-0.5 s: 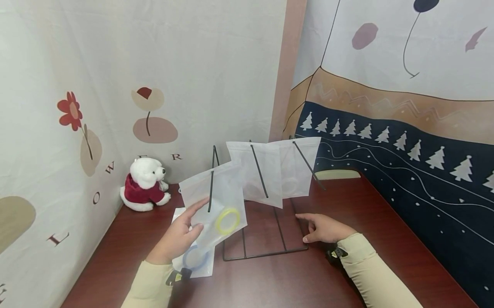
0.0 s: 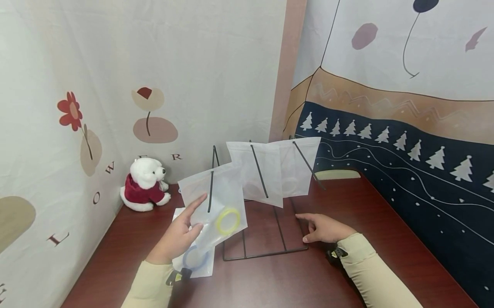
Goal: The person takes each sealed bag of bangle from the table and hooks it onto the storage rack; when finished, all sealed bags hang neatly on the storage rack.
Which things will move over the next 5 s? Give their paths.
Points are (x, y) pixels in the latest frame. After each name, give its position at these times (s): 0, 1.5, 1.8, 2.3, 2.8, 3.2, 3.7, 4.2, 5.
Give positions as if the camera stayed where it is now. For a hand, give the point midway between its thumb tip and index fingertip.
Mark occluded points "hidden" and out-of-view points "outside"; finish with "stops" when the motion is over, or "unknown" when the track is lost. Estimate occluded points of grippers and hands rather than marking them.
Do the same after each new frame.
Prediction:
sealed bag with yellow bangle: (215, 203) (215, 200) (215, 200) (215, 198) (212, 197) (214, 197) (218, 195) (214, 187) (210, 181)
left hand: (197, 210) (193, 206) (192, 205) (191, 204) (189, 201) (190, 205) (192, 208) (187, 203) (180, 201)

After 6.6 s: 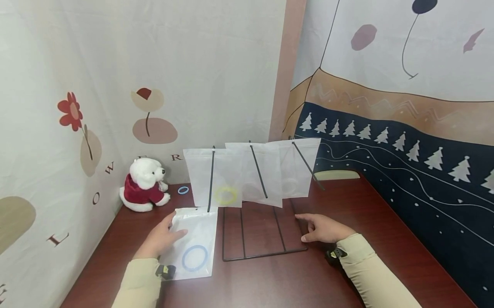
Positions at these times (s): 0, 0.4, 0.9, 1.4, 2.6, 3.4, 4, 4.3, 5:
sealed bag with blue bangle: (191, 242) (191, 242) (192, 242) (192, 242) (189, 236) (184, 238) (179, 234) (178, 237) (173, 239)
left hand: (173, 222) (170, 223) (170, 229) (170, 229) (164, 219) (159, 219) (148, 217) (149, 216) (144, 218)

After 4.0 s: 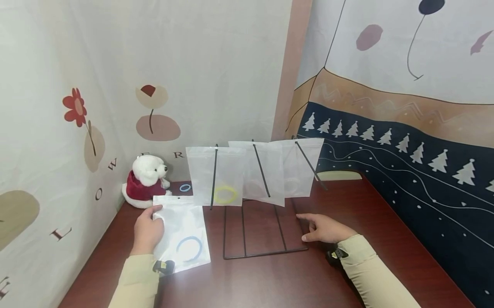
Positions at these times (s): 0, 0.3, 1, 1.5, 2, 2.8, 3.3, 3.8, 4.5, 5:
sealed bag with blue bangle: (181, 232) (180, 234) (174, 237) (172, 237) (170, 233) (163, 231) (163, 232) (171, 229) (182, 227) (188, 231)
left hand: (150, 214) (151, 213) (146, 215) (141, 216) (139, 212) (129, 205) (128, 205) (138, 204) (149, 204) (154, 207)

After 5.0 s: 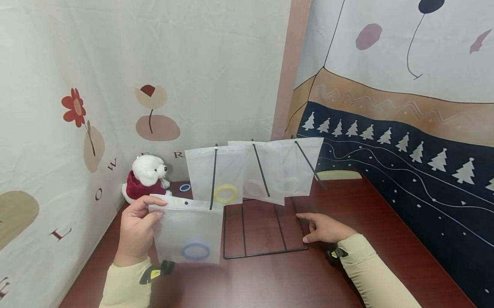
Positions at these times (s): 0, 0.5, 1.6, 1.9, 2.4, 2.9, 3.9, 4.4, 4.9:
sealed bag with blue bangle: (188, 231) (193, 234) (209, 232) (211, 230) (215, 227) (219, 227) (218, 223) (212, 217) (210, 214)
left hand: (154, 207) (160, 211) (178, 212) (179, 209) (180, 210) (188, 218) (193, 215) (186, 206) (180, 200)

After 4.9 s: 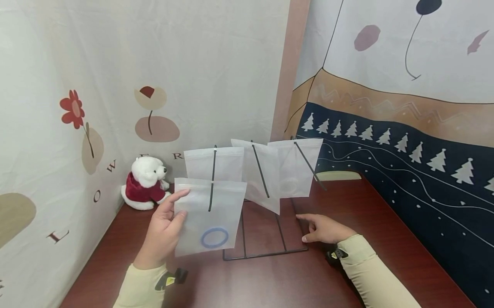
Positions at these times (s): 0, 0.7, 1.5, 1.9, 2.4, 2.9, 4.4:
sealed bag with blue bangle: (209, 216) (219, 217) (221, 212) (221, 211) (217, 208) (214, 207) (213, 204)
left hand: (179, 201) (191, 213) (203, 226) (204, 228) (200, 220) (195, 212) (197, 217)

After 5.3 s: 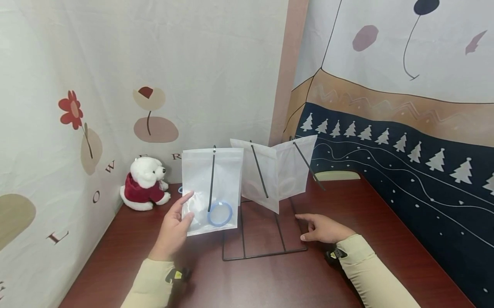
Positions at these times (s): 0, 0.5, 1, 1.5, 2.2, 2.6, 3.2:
sealed bag with blue bangle: (211, 193) (212, 191) (210, 186) (208, 183) (215, 181) stops

